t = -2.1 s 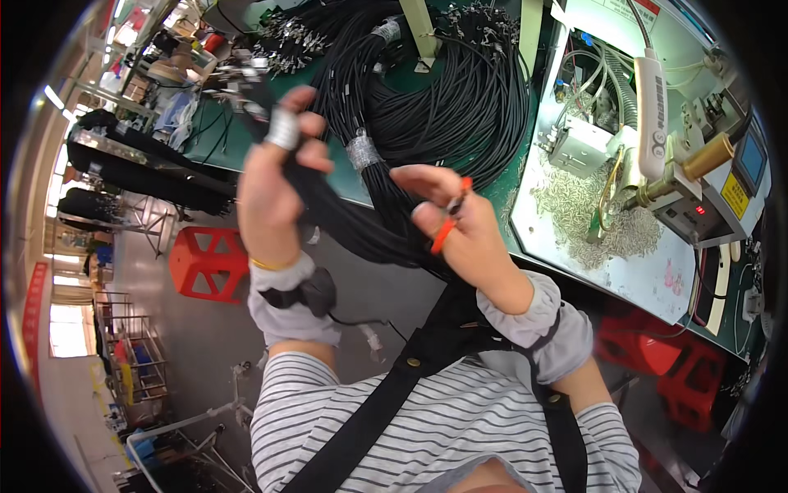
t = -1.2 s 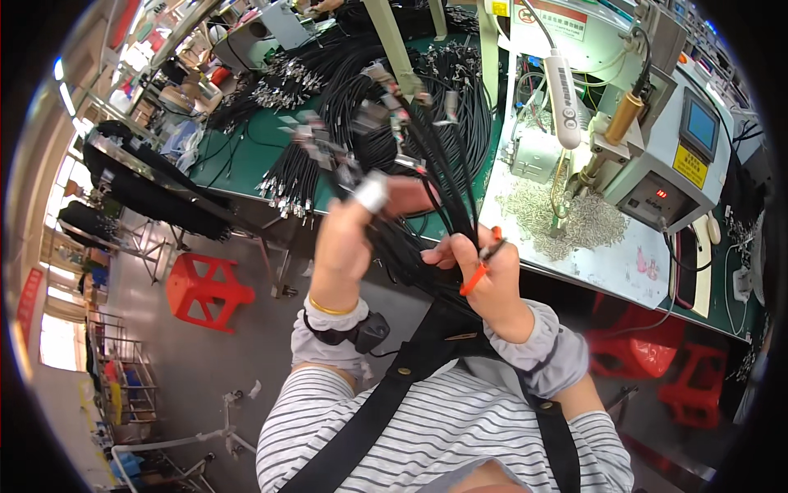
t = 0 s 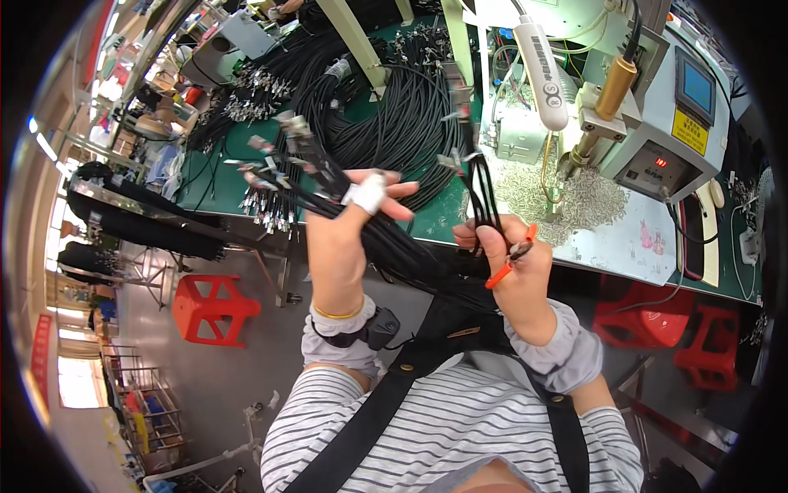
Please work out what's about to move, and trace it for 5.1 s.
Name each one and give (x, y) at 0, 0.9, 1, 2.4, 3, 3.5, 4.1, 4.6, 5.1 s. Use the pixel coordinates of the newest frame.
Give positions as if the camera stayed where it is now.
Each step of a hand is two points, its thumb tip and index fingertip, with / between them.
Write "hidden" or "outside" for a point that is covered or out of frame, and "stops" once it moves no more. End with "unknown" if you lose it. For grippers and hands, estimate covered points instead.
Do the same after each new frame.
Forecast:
bundle of black cables with metal connectors: (388, 240) (426, 216) (435, 218) (576, 324) (525, 274) (516, 262) (510, 242) (501, 231) (495, 238)
orange-handled scissors: (515, 255) (549, 344) (552, 350) (679, 378) (598, 319) (579, 282) (591, 268) (565, 293) (566, 291)
left hand: (394, 190)/(398, 174) (465, 230)/(485, 204) (477, 237)/(495, 211) (568, 326)/(591, 301) (540, 291)/(553, 269) (537, 272)/(541, 261) (537, 263)/(541, 250) (520, 249)/(524, 240) (520, 253)/(523, 245)
right hand: (476, 235)/(473, 218) (498, 293)/(493, 269) (498, 293)/(494, 269) (666, 391)/(653, 299) (529, 329)/(540, 255) (533, 287)/(552, 233) (557, 249)/(558, 227) (548, 252)/(555, 238) (540, 264)/(545, 249)

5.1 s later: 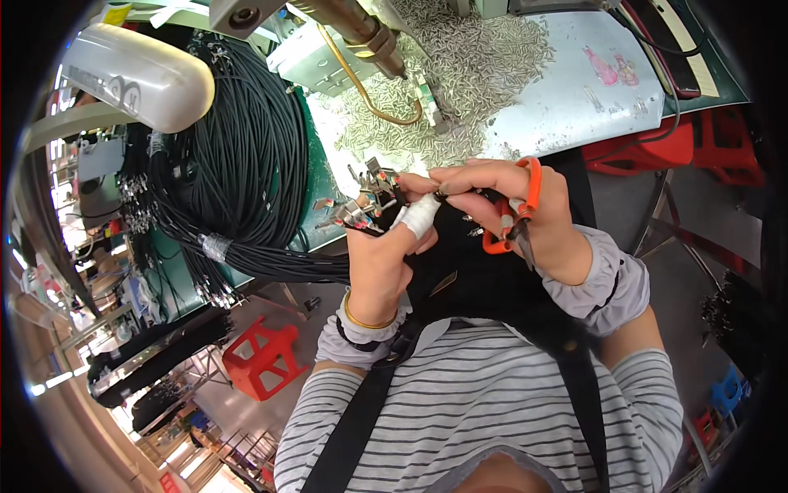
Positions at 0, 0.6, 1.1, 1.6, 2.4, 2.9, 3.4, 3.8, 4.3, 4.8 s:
bundle of black cables with metal connectors: (379, 210) (394, 220) (370, 219) (358, 149) (398, 188) (353, 169) (389, 220) (371, 213) (379, 213) (369, 226)
orange-handled scissors: (517, 222) (505, 223) (478, 217) (503, 178) (460, 86) (506, 126) (508, 161) (496, 239) (498, 245) (519, 199)
left hand: (425, 204)/(424, 188) (447, 203)/(435, 185) (425, 208)/(415, 189) (405, 145)/(405, 135) (392, 113)/(393, 107) (399, 152)/(396, 143) (448, 217)/(438, 191) (414, 210)/(409, 174) (431, 221)/(429, 194) (434, 217)/(420, 198)
right hand: (461, 202)/(453, 182) (468, 188)/(465, 185) (455, 231)/(486, 215) (458, 183)/(475, 191) (430, 98)/(441, 102) (450, 136)/(456, 141) (445, 191)/(442, 173) (457, 183)/(450, 168) (461, 196)/(460, 190) (454, 198)/(455, 196)

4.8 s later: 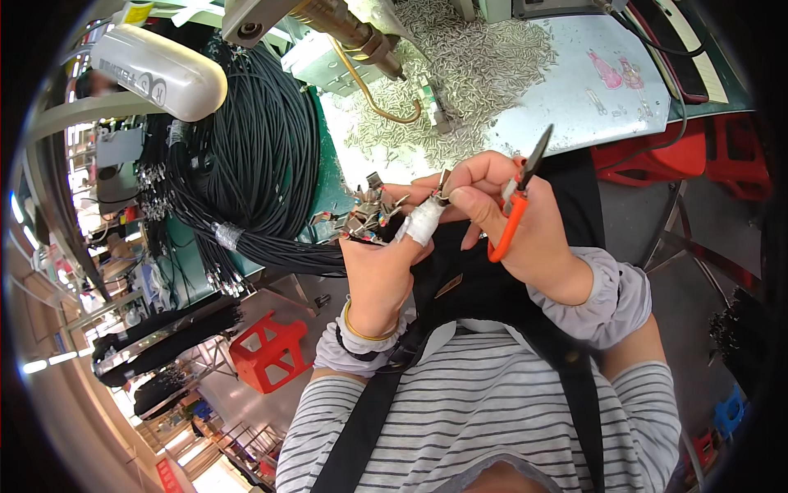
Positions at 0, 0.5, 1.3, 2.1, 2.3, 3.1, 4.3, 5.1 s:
bundle of black cables with metal connectors: (372, 219) (365, 221) (354, 114) (355, 120) (355, 140) (389, 214) (378, 208) (355, 127)
orange-handled scissors: (517, 197) (470, 217) (462, 83) (462, 87) (480, 102) (525, 185) (515, 198) (500, 123)
left hand: (434, 213)/(422, 194) (417, 203)/(413, 196) (401, 109)/(401, 111) (402, 116)/(402, 110) (400, 132)/(409, 122) (436, 196)/(435, 179) (439, 205)/(429, 187) (405, 119)/(402, 109)
right hand: (453, 194)/(456, 193) (448, 231)/(474, 214) (433, 88)/(452, 107) (433, 101)/(444, 103) (442, 113)/(452, 117) (485, 193)/(485, 167) (460, 193)/(464, 189) (460, 118)/(468, 133)

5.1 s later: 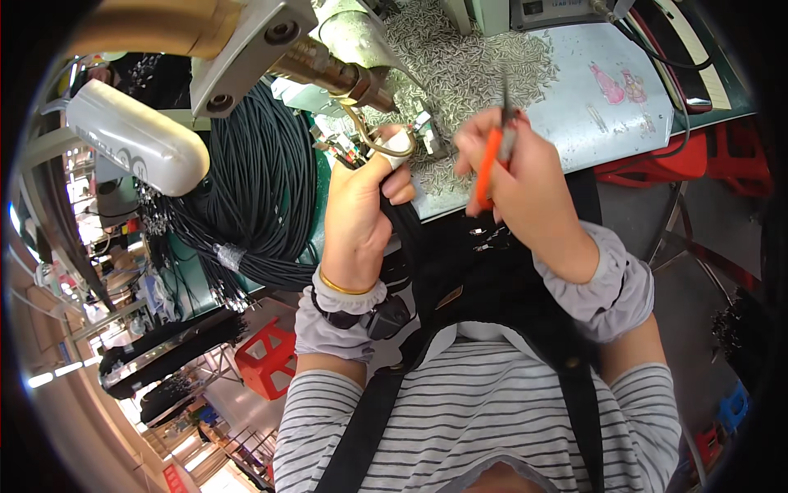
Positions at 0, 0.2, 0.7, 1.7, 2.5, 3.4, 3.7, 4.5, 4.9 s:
bundle of black cables with metal connectors: (351, 152) (348, 141) (396, 212) (391, 243) (370, 238) (368, 247) (369, 217) (399, 219) (350, 159)
orange-handled scissors: (499, 145) (461, 109) (458, 108) (508, 176) (511, 259) (478, 241) (475, 238) (454, 112) (470, 123)
left hand: (401, 143)/(399, 132) (395, 136)/(394, 127) (390, 137)/(388, 134) (444, 236)/(440, 211) (414, 240)/(423, 209) (428, 242)/(416, 226) (420, 209)/(415, 196) (394, 141)/(395, 136) (394, 153)/(403, 150)
right hand: (458, 142)/(466, 156) (433, 117)/(444, 124) (429, 126)/(440, 123) (453, 203)/(452, 195) (455, 234)/(447, 218) (460, 252)/(480, 240) (454, 246)/(479, 247) (430, 123)/(439, 127) (438, 135)/(449, 133)

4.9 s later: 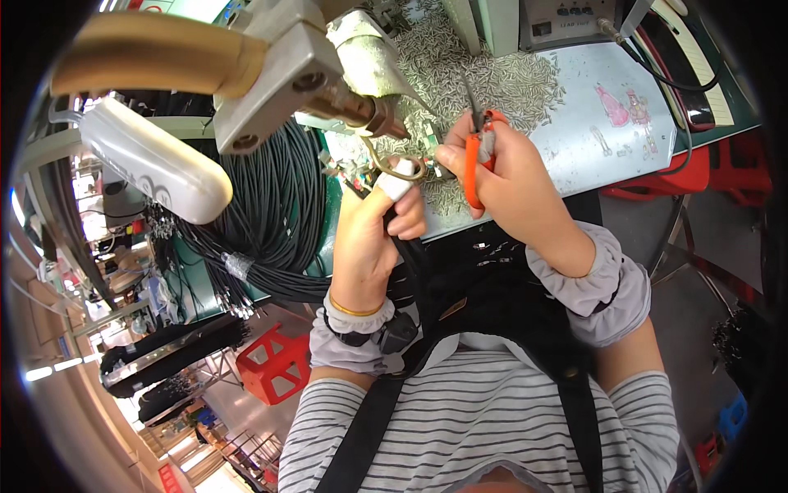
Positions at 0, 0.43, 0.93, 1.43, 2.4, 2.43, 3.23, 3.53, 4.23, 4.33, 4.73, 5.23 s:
bundle of black cables with metal connectors: (359, 179) (404, 250) (388, 256) (388, 258) (381, 259) (381, 258) (362, 157) (366, 163) (360, 181) (356, 207) (399, 250) (392, 250)
orange-handled scissors: (477, 145) (473, 213) (502, 281) (519, 252) (498, 255) (496, 253) (478, 135) (461, 127) (481, 149) (491, 165) (497, 209) (502, 289)
left hand: (402, 174)/(411, 172) (448, 249)/(449, 228) (432, 265)/(428, 237) (439, 260)/(434, 245) (438, 254)/(427, 236) (437, 254)/(426, 237) (406, 155)/(407, 149) (404, 158)/(404, 150) (407, 177)/(413, 166) (412, 193)/(418, 179) (444, 248)/(448, 229) (435, 250)/(427, 234)
right hand: (445, 157)/(456, 155) (449, 225)/(460, 220) (465, 241)/(460, 237) (469, 248)/(466, 237) (467, 248)/(478, 242) (470, 252)/(483, 247) (454, 144)/(467, 157) (437, 142)/(450, 153) (449, 159)/(457, 160) (458, 170)/(466, 168) (463, 222)/(461, 216) (483, 246)/(461, 231)

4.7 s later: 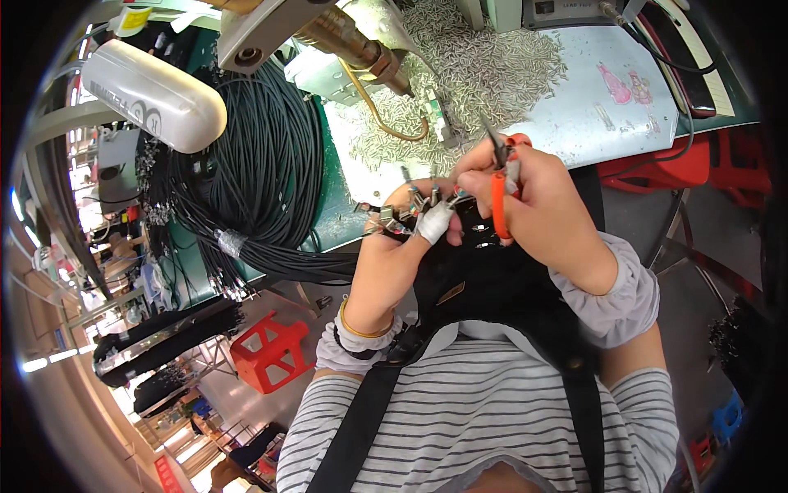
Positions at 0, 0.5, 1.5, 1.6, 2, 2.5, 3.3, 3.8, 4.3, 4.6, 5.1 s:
bundle of black cables with metal connectors: (400, 219) (392, 219) (402, 220) (399, 220) (382, 230) (363, 131) (400, 201) (378, 195) (406, 214) (394, 218) (402, 221)
orange-handled scissors: (502, 179) (508, 260) (513, 267) (514, 272) (488, 235) (509, 143) (472, 106) (549, 148) (525, 207) (501, 265) (507, 258)
left hand: (447, 218)/(452, 200) (438, 220)/(430, 203) (452, 225)/(446, 213) (452, 226)/(444, 215) (444, 226)/(433, 209) (414, 131)/(409, 123) (406, 126)/(405, 116) (433, 186)/(441, 162) (443, 224)/(457, 210) (444, 221)/(449, 202) (455, 222)/(451, 205)
right hand: (467, 190)/(465, 186) (488, 217)/(467, 197) (489, 206)/(484, 199) (484, 209)/(487, 202) (468, 255)/(498, 234) (467, 139)/(478, 151) (447, 117)/(455, 117) (503, 152)/(505, 147) (478, 209)/(470, 190) (481, 213)/(470, 200) (484, 212)/(478, 207)

